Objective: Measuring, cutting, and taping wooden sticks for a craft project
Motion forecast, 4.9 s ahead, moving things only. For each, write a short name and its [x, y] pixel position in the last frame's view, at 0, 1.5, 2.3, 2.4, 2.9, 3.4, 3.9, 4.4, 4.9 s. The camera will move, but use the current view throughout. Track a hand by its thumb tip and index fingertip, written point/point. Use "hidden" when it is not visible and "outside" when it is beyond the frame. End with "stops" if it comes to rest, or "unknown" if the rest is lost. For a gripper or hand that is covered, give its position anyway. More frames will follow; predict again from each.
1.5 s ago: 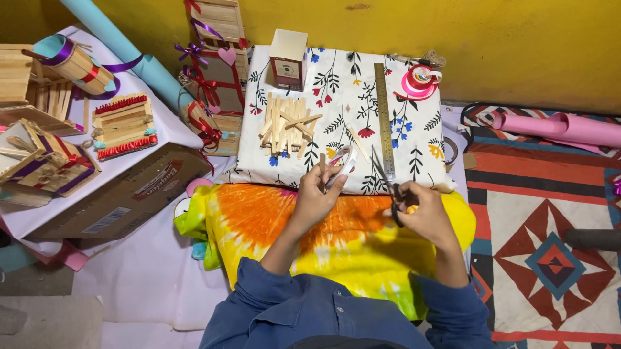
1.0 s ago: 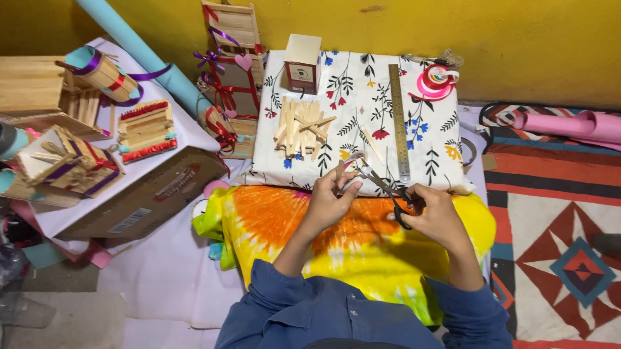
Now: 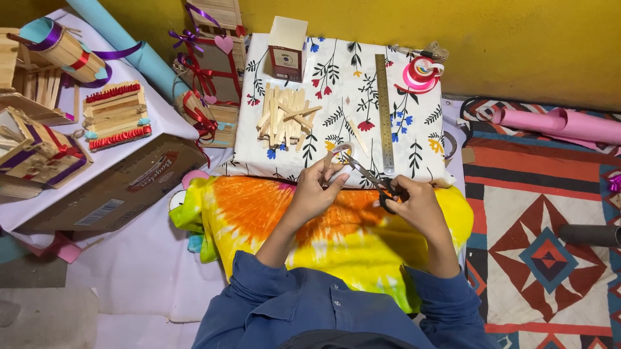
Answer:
black-handled scissors: [376, 181] [380, 181] [413, 145] stops
white tape roll: [337, 160] [319, 140] stops
left hand: [345, 176]/[324, 183] [345, 174]/[325, 169] [348, 172]/[324, 172] [348, 173]/[325, 173] [351, 177]/[332, 181] [346, 165]/[348, 161] [342, 169]/[344, 168] [339, 169]/[345, 166] [337, 170]/[342, 163]
right hand: [386, 200]/[392, 192] [393, 197]/[395, 185] [410, 159]/[412, 160] [386, 159]/[384, 157] [361, 176]/[362, 171] [363, 162]/[362, 161] [340, 164]/[340, 166] [340, 164]/[342, 166] [339, 163]/[342, 171]

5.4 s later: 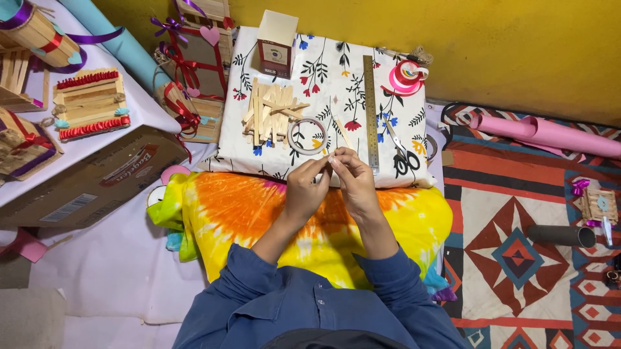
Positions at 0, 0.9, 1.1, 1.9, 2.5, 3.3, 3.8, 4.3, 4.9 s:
white tape roll: [308, 137] [308, 137] [308, 137] [308, 137] [308, 136] [316, 146] [315, 155] [318, 153] [322, 153]
wooden craft stick: [327, 161] [325, 160] [325, 159] [318, 160] [290, 135] hidden hidden hidden hidden
left hand: [328, 167]/[334, 157] [321, 164]/[330, 154] [321, 165]/[329, 154] [321, 160]/[321, 154] [293, 145]/[301, 151] [332, 169]/[309, 173] [333, 167]/[317, 174] [334, 164]/[317, 175] [332, 162]/[316, 175]
right hand: [332, 161]/[330, 162] [326, 159]/[327, 165] [328, 157]/[330, 164] [334, 150]/[337, 154] [327, 145]/[324, 145] [336, 155]/[336, 152] [336, 155]/[337, 154] [394, 158]/[403, 146] [403, 171]/[408, 168]

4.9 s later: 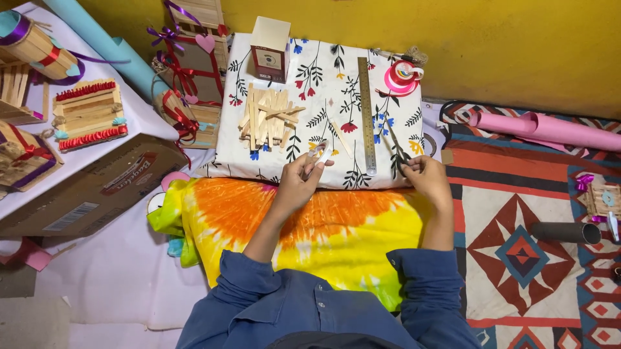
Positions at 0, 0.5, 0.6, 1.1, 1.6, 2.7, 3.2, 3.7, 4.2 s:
black-handled scissors: [401, 155] [351, 178] [351, 178] [351, 179] [351, 179] [371, 167] [363, 171] [359, 176] [384, 165]
white tape roll: [315, 156] [315, 156] [314, 157] [316, 158] [316, 158] [304, 146] [301, 140] stops
left hand: [325, 165]/[310, 178] [322, 168]/[307, 181] [323, 169]/[308, 181] [325, 169]/[309, 181] [323, 169]/[309, 180] [319, 163]/[306, 170] [319, 154]/[312, 153] [325, 166]/[311, 161] [332, 154]/[315, 163]
right hand: [400, 172]/[405, 168] [358, 206]/[362, 196] [357, 205]/[362, 195] [360, 201]/[363, 193] [362, 201]/[363, 195] [373, 180]/[377, 172] [375, 186]/[379, 175] [372, 191]/[374, 181] [387, 183]/[397, 177]

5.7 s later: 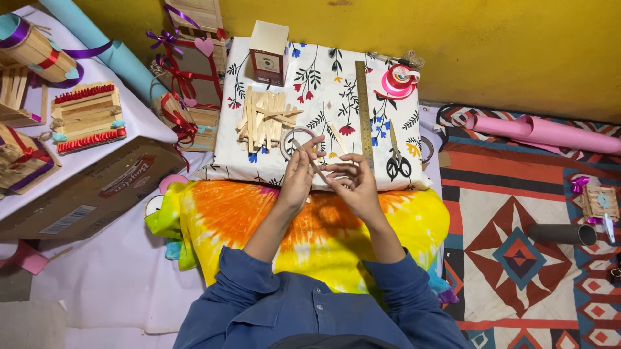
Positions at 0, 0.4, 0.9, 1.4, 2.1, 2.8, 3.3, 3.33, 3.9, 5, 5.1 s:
wooden craft stick: [312, 164] [310, 158] [308, 165] [309, 167] [305, 168] [302, 162] [313, 163] [314, 164] [332, 142] hidden hidden
left hand: [303, 149]/[314, 157] [332, 169]/[329, 164] [324, 164]/[320, 164] [329, 166]/[323, 166] [337, 167]/[317, 155] [331, 167]/[314, 148] [328, 167]/[328, 162] [329, 168]/[329, 162] [302, 166]/[305, 160] [270, 140]/[271, 135] [271, 138]/[276, 139]
right hand: [328, 181]/[343, 159] [336, 170]/[346, 153] [343, 164]/[343, 163] [342, 165]/[344, 164] [336, 167]/[340, 165] [342, 163]/[355, 157] [332, 175]/[338, 163] [331, 176]/[336, 166] [337, 154]/[339, 151] [293, 136]/[297, 140] [294, 147]/[295, 149]

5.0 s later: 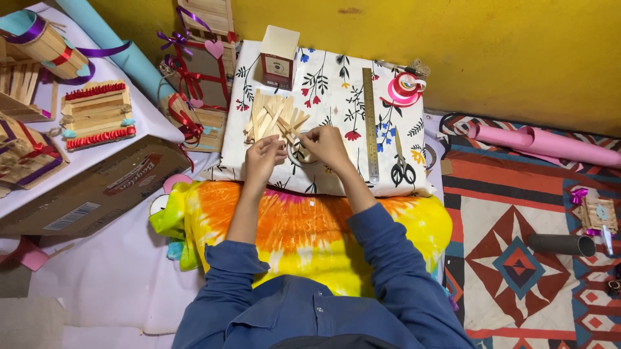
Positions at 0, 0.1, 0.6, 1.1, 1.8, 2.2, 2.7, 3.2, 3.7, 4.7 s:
black-handled scissors: [400, 160] [400, 160] [400, 160] [400, 160] [400, 160] [400, 160] [402, 162] [397, 168] [355, 190] [356, 187]
white tape roll: [306, 149] [306, 149] [306, 149] [312, 157] [328, 164] [328, 167] [326, 166] [327, 167] stops
wooden craft stick: [290, 129] [289, 137] [279, 151] [299, 160] [318, 163] [319, 163] [316, 166] [313, 164] [312, 167] [316, 169]
left hand: [277, 143]/[277, 138] [277, 141]/[283, 142] [274, 138]/[279, 140] [323, 174]/[308, 177] [335, 169]/[318, 183] [334, 168]/[319, 179] [333, 167]/[319, 181] [331, 170]/[316, 183] [327, 176]/[309, 185] [335, 177]/[316, 187]
right hand: [299, 139]/[303, 144] [300, 150]/[301, 153] [327, 163]/[320, 160] [324, 171]/[329, 169] [338, 165]/[337, 162] [347, 168]/[343, 160] [399, 175]/[408, 172] [394, 184]/[398, 179] [361, 212]/[367, 199] [366, 205]/[371, 198]

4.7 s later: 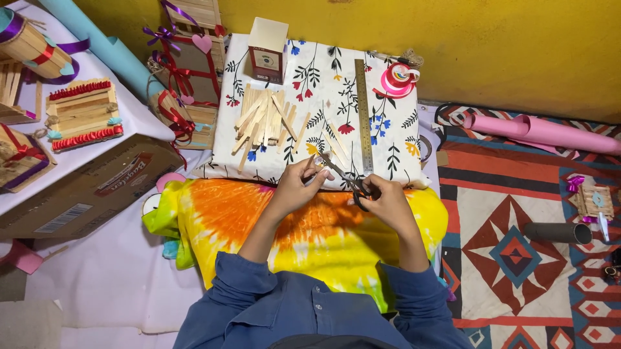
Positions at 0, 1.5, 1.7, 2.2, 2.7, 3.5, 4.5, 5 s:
black-handled scissors: [350, 181] [356, 181] [355, 181] [387, 154] stops
white tape roll: [315, 165] [292, 139] stops
wooden craft stick: [309, 164] [294, 140] [293, 139] [282, 145] [305, 154] [308, 163] [314, 165] [313, 170]
left hand: [328, 171]/[308, 182] [327, 171]/[321, 170] [327, 162]/[325, 162] [317, 157]/[293, 164] [334, 170]/[311, 174] [301, 150]/[327, 155] [316, 162]/[323, 156] [320, 166]/[327, 161]
right hand: [361, 199]/[366, 191] [366, 196]/[369, 183] [366, 198]/[370, 185] [390, 170]/[398, 166] [346, 172]/[346, 162] [352, 165]/[353, 165] [344, 166]/[346, 166] [343, 165]/[348, 165]

